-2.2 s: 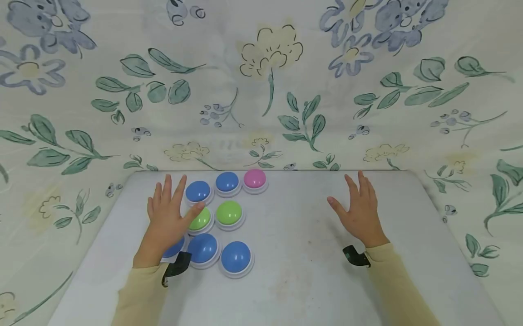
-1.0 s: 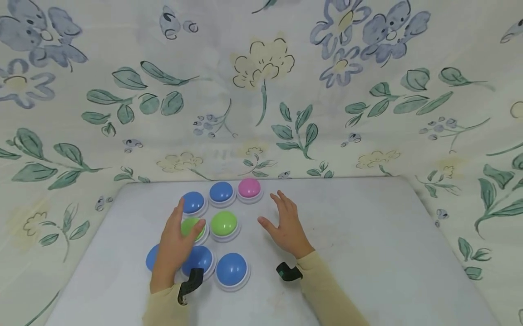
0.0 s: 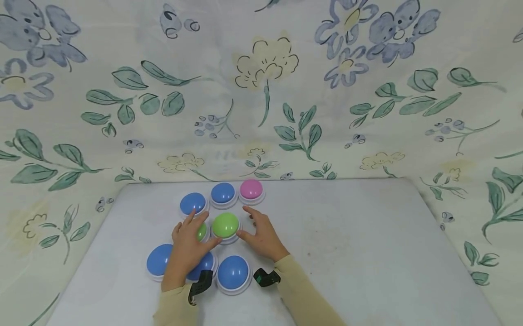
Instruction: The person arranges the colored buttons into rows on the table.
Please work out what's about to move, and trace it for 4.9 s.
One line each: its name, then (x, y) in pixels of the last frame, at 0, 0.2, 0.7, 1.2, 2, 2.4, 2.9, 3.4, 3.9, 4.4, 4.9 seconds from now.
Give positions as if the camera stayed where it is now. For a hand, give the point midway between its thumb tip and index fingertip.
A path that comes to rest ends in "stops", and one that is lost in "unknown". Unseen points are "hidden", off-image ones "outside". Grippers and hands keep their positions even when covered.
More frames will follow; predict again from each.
green dome button with white base: (226, 227) (226, 227) (226, 226) (226, 227) (238, 231) (248, 230) (256, 227) (268, 228) (280, 227) (300, 223) (318, 218)
left hand: (202, 224) (203, 225) (206, 227) (206, 227) (215, 232) (226, 230) (235, 228) (245, 228) (258, 228) (277, 224) (295, 219)
right hand: (227, 218) (226, 221) (223, 224) (222, 225) (232, 228) (242, 228) (251, 226) (262, 227) (274, 226) (292, 223) (311, 219)

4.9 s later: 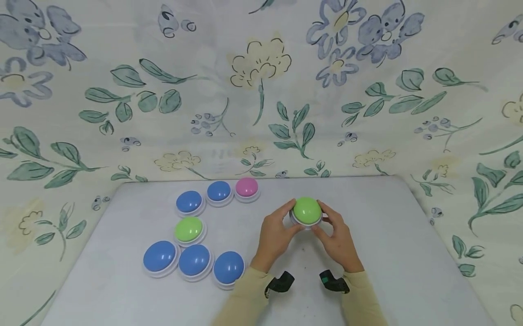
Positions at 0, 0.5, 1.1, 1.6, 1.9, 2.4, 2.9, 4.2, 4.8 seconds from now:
green dome button with white base: (307, 212) (321, 209) stops
left hand: (286, 212) (300, 209) (303, 209) (303, 211) (304, 211) (302, 210) (287, 206) (240, 187) (231, 184)
right hand: (301, 212) (313, 209) (316, 210) (317, 212) (318, 212) (318, 212) (323, 208) (269, 190) (252, 186)

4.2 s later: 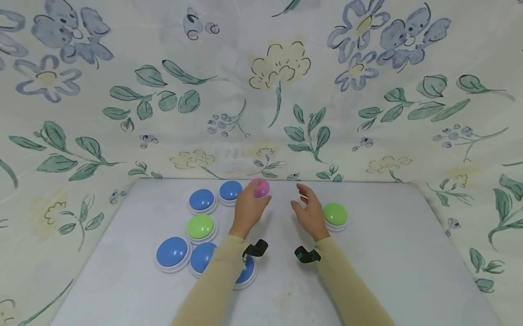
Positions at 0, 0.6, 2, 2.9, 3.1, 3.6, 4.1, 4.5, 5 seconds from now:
pink dome button with white base: (260, 189) (260, 189) (259, 190) (262, 186) (263, 187) (266, 194) (275, 204) (282, 208) (291, 213)
left hand: (252, 187) (243, 184) (242, 189) (244, 187) (245, 188) (247, 195) (256, 205) (262, 209) (270, 213)
right hand: (281, 192) (264, 187) (253, 189) (255, 186) (255, 187) (260, 195) (268, 205) (275, 209) (283, 213)

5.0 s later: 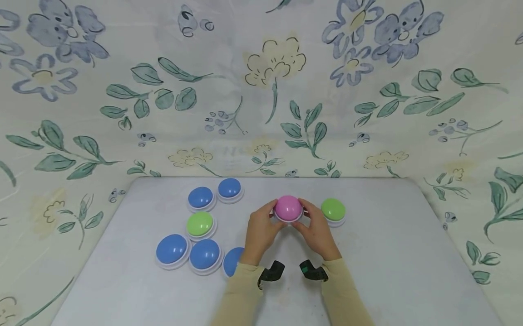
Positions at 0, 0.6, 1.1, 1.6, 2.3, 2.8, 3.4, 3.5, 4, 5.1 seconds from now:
pink dome button with white base: (288, 209) (294, 211) (297, 210) (299, 211) stops
left hand: (268, 210) (275, 212) (278, 210) (280, 211) (282, 210) (283, 210) (281, 210) (279, 209) (269, 204) (240, 195)
right hand: (281, 210) (288, 212) (291, 211) (293, 213) (295, 212) (296, 212) (295, 211) (295, 211) (292, 210) (268, 200)

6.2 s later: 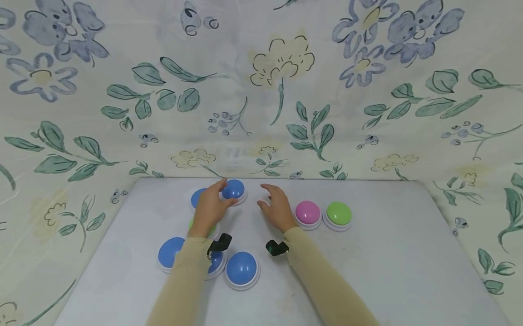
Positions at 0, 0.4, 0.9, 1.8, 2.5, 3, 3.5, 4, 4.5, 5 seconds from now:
blue dome button with white base: (234, 191) (234, 191) (234, 191) (234, 191) (235, 189) (237, 189) (238, 194) (246, 199) (253, 204) (260, 207)
left hand: (219, 189) (215, 187) (219, 189) (218, 191) (218, 189) (220, 190) (222, 195) (229, 199) (235, 204) (242, 207)
right hand: (247, 192) (236, 186) (230, 189) (228, 191) (228, 189) (231, 190) (233, 194) (240, 198) (246, 204) (253, 208)

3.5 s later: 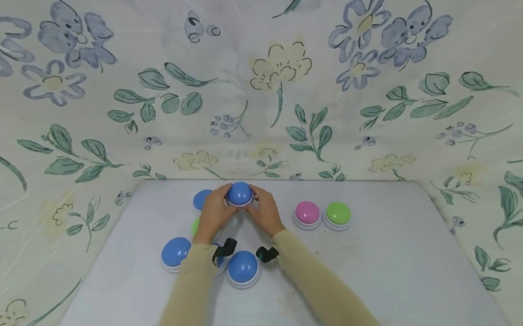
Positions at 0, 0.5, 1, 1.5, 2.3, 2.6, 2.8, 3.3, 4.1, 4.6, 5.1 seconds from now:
blue dome button with white base: (239, 195) (247, 199) (254, 204) (260, 207) (267, 212) (272, 211) (273, 213) (275, 214) (277, 214) stops
left hand: (223, 195) (230, 199) (236, 204) (243, 207) (249, 212) (252, 211) (253, 212) (254, 214) stops
right hand: (234, 195) (241, 199) (247, 204) (254, 208) (260, 213) (264, 213) (266, 214) (266, 215) (270, 216) stops

